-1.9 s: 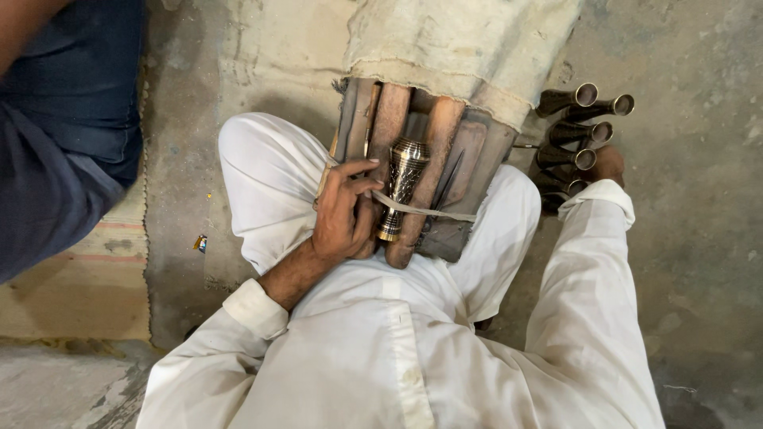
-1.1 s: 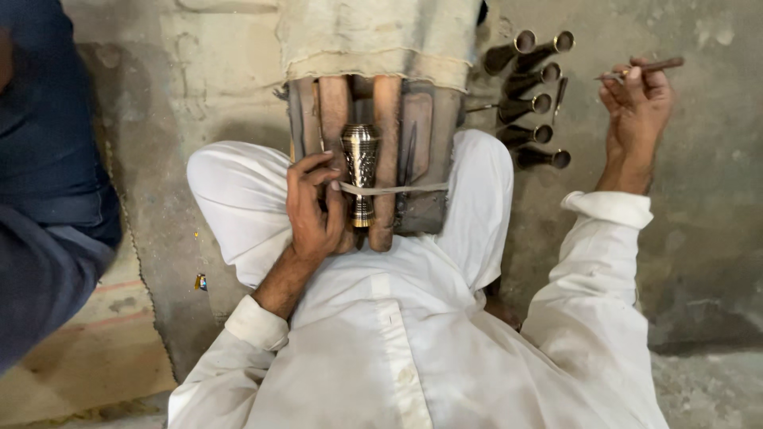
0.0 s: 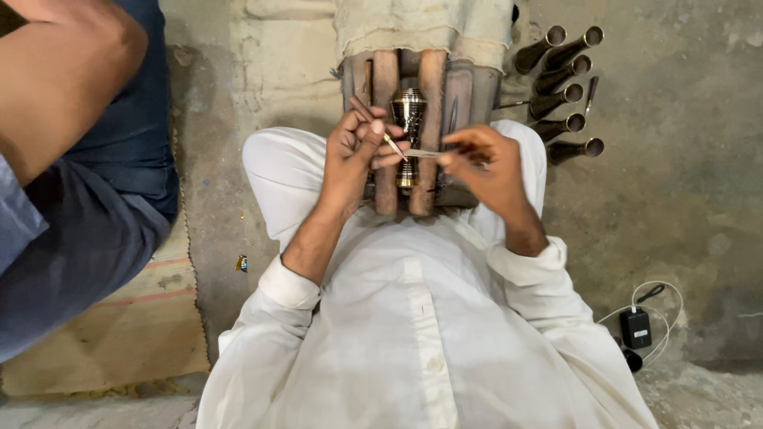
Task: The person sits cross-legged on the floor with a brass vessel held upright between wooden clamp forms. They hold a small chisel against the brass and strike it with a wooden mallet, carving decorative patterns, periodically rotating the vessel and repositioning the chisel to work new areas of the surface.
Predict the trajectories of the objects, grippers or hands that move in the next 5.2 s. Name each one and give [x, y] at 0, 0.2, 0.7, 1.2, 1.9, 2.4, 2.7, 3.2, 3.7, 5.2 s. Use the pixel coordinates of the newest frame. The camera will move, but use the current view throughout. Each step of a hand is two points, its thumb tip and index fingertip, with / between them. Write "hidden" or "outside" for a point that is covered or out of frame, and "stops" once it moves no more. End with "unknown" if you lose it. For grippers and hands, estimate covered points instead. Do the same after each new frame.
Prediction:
small wooden-handled chisel: [377, 126] [369, 121] [370, 116] [372, 96] [335, 106] [407, 73] [414, 76] [414, 80] [417, 73] [425, 74]
dark wooden mallet stick: hidden hidden hidden [552, 219] [402, 50] [484, 61] [514, 63] [533, 56] [551, 40] [552, 43]
left hand: [383, 127]/[386, 117] [375, 122]/[377, 105] [385, 125]/[379, 103] [388, 109]/[379, 82] [354, 118]/[340, 90] [415, 96]/[407, 66] [421, 97]/[412, 68] [418, 96]/[407, 76] [422, 93]/[410, 69] [425, 96]/[418, 66]
right hand: [441, 154]/[443, 138] [507, 139]/[502, 140] [519, 214]/[540, 206] [550, 193]/[550, 190] [392, 101]/[408, 52] [461, 83]/[457, 58] [501, 100]/[513, 69] [535, 67]/[535, 39] [550, 59]/[563, 39] [547, 55]/[552, 37]

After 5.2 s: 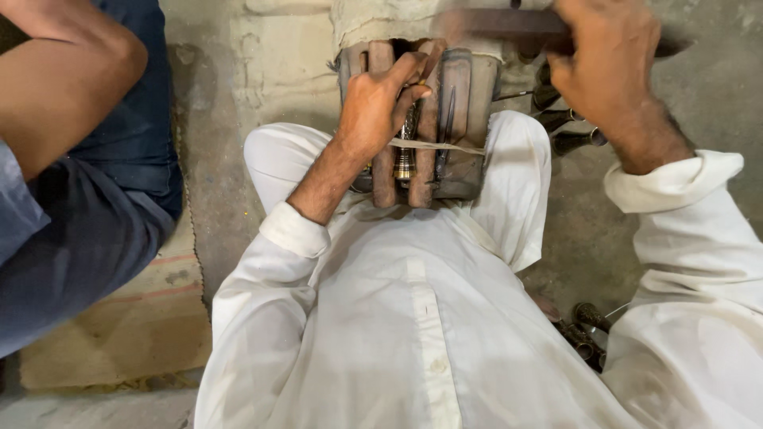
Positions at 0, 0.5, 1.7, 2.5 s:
dark wooden mallet stick: [558, 31] [555, 40] [561, 38] [569, 52]
right hand: [553, 43]/[558, 24] [544, 42]/[556, 22] [555, 50]/[566, 33] [560, 56]/[571, 36]

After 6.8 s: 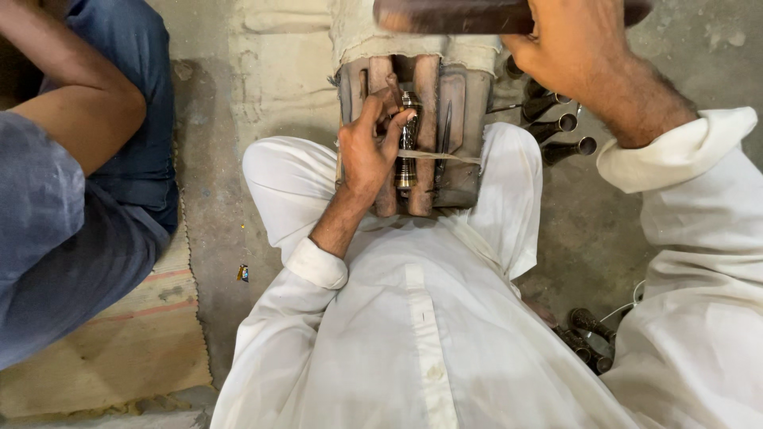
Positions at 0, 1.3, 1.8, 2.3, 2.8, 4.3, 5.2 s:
dark wooden mallet stick: [513, 12] [500, 32] [511, 15] [508, 29] [519, 27] [549, 36] [539, 34]
right hand: [507, 34]/[528, 18] [500, 41]/[479, 17] [509, 46]/[494, 9] [512, 50]/[499, 17] [516, 52]/[498, 15] [530, 57]/[510, 18] [528, 53]/[516, 25]

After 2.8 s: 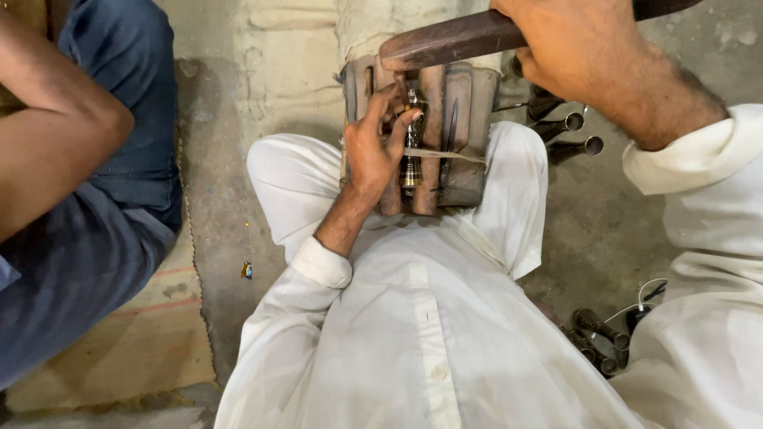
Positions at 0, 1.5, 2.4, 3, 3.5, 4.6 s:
dark wooden mallet stick: [525, 24] [556, 33] [545, 32] [538, 22] [540, 30] [539, 31]
right hand: [521, 49]/[504, 13] [536, 55]/[515, 15] [534, 51]/[522, 22] [530, 51]/[524, 17] [533, 59]/[525, 30] [538, 62]/[534, 32]

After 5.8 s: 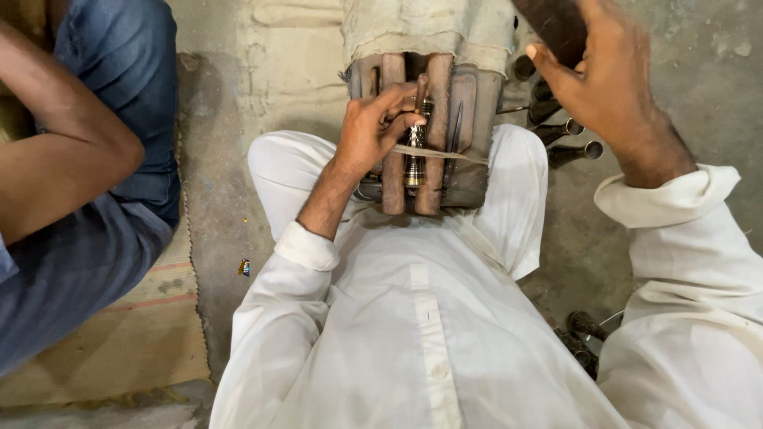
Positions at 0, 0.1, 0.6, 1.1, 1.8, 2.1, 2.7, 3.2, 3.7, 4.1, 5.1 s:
small wooden-handled chisel: [421, 95] [420, 99] [420, 94] [424, 94] [426, 95] [397, 86] [364, 93] [443, 98] [446, 97] [448, 98] [448, 105]
dark wooden mallet stick: [563, 30] [561, 57] [547, 36] [560, 54] [573, 58] [548, 66] [436, 78] [507, 103] [544, 104] [545, 107] [548, 122]
left hand: [417, 120]/[416, 85] [417, 117]/[416, 84] [412, 117]/[414, 87] [413, 113]/[422, 82] [421, 112]/[427, 80] [405, 90]/[407, 69] [384, 114]/[373, 87] [436, 120]/[441, 87] [438, 118]/[443, 84] [438, 117]/[446, 84] [434, 120]/[451, 92]
right hand: [539, 59]/[554, 32] [546, 64]/[548, 44] [543, 67]/[544, 44] [552, 65]/[552, 40] [555, 72]/[555, 45] [525, 82]/[536, 56] [404, 108]/[411, 93] [485, 125]/[488, 101] [542, 117]/[546, 84] [537, 116]/[551, 90] [543, 131]/[557, 102]

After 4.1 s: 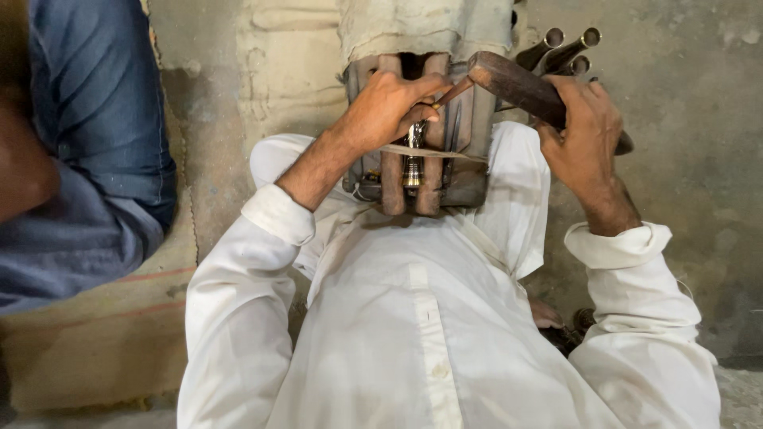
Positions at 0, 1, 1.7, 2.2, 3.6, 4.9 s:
small wooden-handled chisel: [449, 97] [449, 103] [446, 107] [415, 78] [412, 84] [434, 85]
dark wooden mallet stick: [548, 102] [552, 117] [556, 116] [532, 136] [567, 27] [500, 78]
left hand: [440, 116]/[447, 82] [436, 118]/[452, 90] [427, 114]/[451, 92] [417, 100]/[419, 69] [421, 103]/[416, 69] [431, 108]/[434, 78]
right hand: [541, 112]/[554, 84] [547, 127]/[560, 97] [551, 139]/[559, 106] [521, 158]/[530, 131] [543, 40]/[522, 12] [473, 107]/[474, 80]

